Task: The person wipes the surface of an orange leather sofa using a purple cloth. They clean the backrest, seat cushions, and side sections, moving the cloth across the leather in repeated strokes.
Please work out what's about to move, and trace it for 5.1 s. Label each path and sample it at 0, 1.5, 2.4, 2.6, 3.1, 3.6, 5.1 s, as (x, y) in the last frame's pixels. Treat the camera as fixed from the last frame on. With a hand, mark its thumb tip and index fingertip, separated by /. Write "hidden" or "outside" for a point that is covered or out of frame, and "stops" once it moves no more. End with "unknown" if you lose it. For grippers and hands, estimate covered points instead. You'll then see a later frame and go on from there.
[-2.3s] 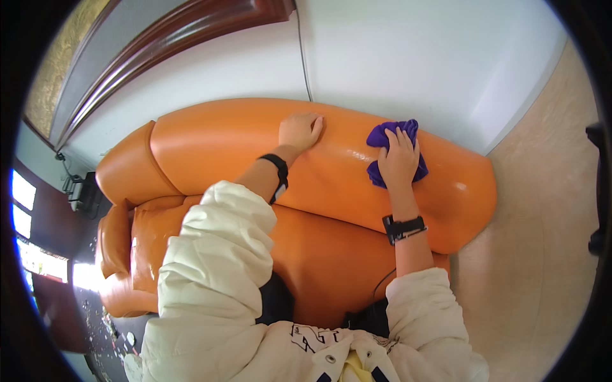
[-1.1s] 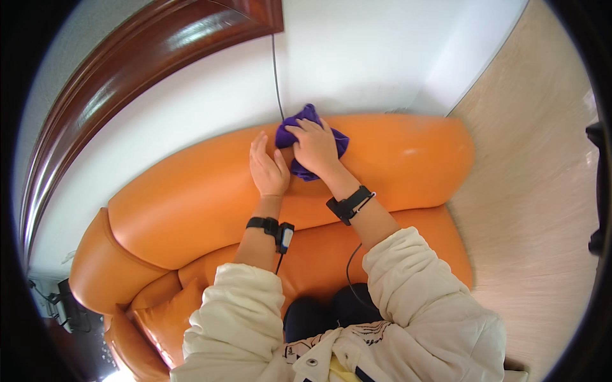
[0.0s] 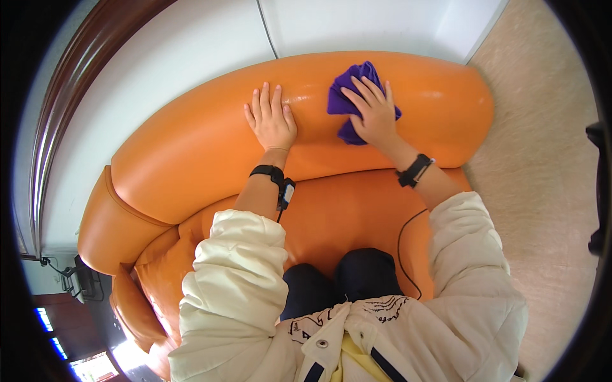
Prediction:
purple cloth: (360, 102) (321, 81) (327, 76) (279, 63) (232, 123) (262, 174) (265, 79)
left hand: (284, 105)/(277, 87) (269, 101)/(267, 87) (189, 110)/(185, 96) (187, 111)/(183, 96) (187, 118)/(188, 97) (191, 116)/(185, 99) (165, 130)/(153, 124)
right hand: (353, 112)/(345, 90) (310, 77)/(299, 59) (317, 60)/(314, 39) (260, 54)/(260, 52) (230, 143)/(214, 133) (269, 183)/(255, 182) (259, 82)/(240, 67)

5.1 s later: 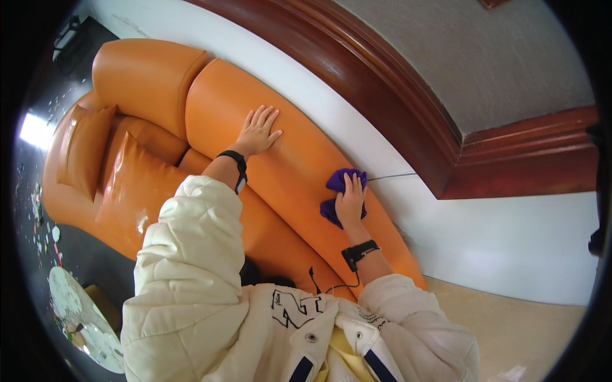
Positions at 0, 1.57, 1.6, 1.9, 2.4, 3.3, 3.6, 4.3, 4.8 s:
purple cloth: (345, 196) (296, 160) (290, 164) (261, 182) (282, 184) (286, 137) (342, 185) (259, 159) (318, 161)
left hand: (277, 131)/(275, 111) (279, 124)/(289, 114) (279, 125)/(289, 114) (273, 124)/(282, 113) (274, 125)/(283, 114) (243, 95)/(248, 84) stops
right hand: (341, 192)/(347, 173) (281, 166)/(281, 150) (277, 170)/(275, 155) (252, 188)/(247, 176) (275, 192)/(271, 179) (281, 132)/(283, 117) (347, 176)/(355, 166) (256, 153)/(252, 141) (357, 164)/(373, 157)

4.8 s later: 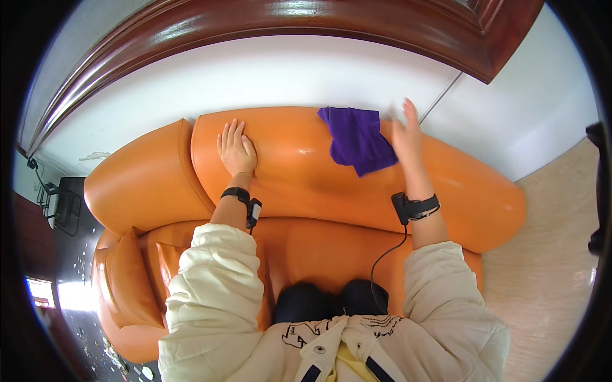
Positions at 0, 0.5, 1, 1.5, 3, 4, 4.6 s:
purple cloth: (358, 139) (395, 148) (306, 126) (343, 158) (310, 125) (245, 130) (232, 183)
left hand: (242, 136)/(242, 124) (244, 136)/(243, 124) (242, 137)/(242, 124) (242, 137)/(243, 125) (244, 136)/(245, 124) (204, 152)/(199, 139) (189, 153)/(193, 142)
right hand: (394, 115)/(402, 100) (376, 148)/(396, 125) (278, 134)/(281, 118) (332, 176)/(325, 153) (294, 119)/(298, 111) (232, 131)/(231, 114) (220, 200)/(206, 188)

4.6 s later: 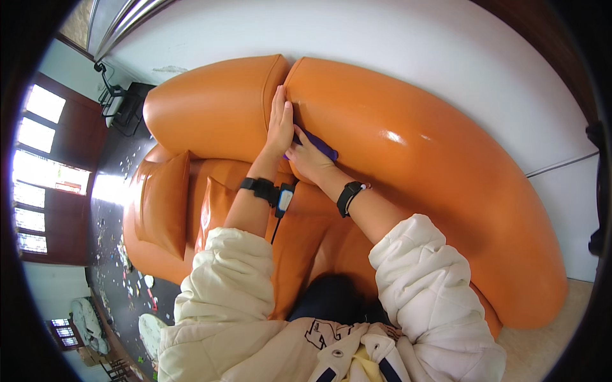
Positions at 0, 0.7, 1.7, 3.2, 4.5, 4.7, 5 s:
purple cloth: (314, 144) (346, 160) (359, 199) (430, 231) (497, 308) (502, 342) (508, 360)
left hand: (275, 96)/(284, 85) (289, 100)/(289, 85) (296, 104)/(290, 87) (344, 121)/(339, 101) (523, 268)/(519, 254) (530, 310)/(527, 297) (529, 332)/(526, 323)
right hand: (294, 158)/(282, 139) (346, 177)/(330, 164) (354, 205)/(343, 192) (414, 238)/(411, 233) (528, 317)/(522, 283) (524, 349)/(524, 320) (522, 372)/(526, 343)

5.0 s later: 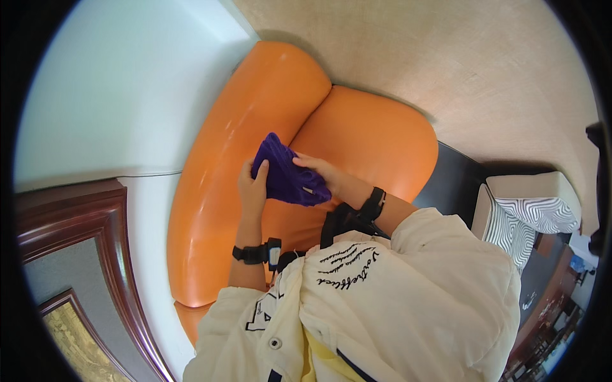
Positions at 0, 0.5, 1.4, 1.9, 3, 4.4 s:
purple cloth: (289, 173) (284, 187) (369, 180) (409, 178) (411, 153) (359, 188)
left hand: (264, 162)/(264, 161) (259, 180)/(261, 175) (355, 150)/(358, 143) (316, 201)/(316, 189) (344, 154)/(342, 151) (347, 206)/(335, 206)
right hand: (294, 160)/(277, 157) (283, 177)/(274, 172) (382, 170)/(363, 162) (424, 162)/(398, 164) (411, 144)/(400, 141) (359, 207)/(349, 198)

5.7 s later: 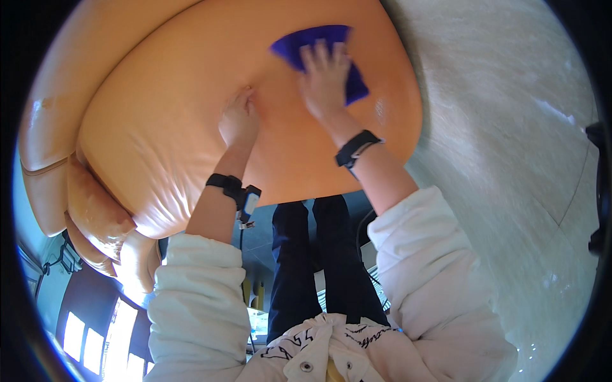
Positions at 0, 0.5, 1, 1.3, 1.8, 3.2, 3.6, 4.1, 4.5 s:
purple cloth: (321, 62) (319, 58) (372, 52) (360, 26) (294, 22) (368, 35) (372, 50) (228, 140) (397, 133)
left hand: (250, 100)/(250, 89) (221, 77)/(217, 76) (266, 54)/(240, 42) (266, 56)/(243, 41) (228, 68)/(215, 47) (259, 62)/(229, 46) (264, 46)/(247, 31) (193, 127)/(184, 113) (206, 123)/(194, 105)
right hand: (300, 74)/(307, 48) (311, 70)/(308, 43) (362, 55)/(378, 35) (342, 23)/(358, 5) (281, 31)/(277, 9) (356, 36)/(363, 16) (355, 47)/(370, 31) (219, 160)/(208, 145) (391, 133)/(406, 118)

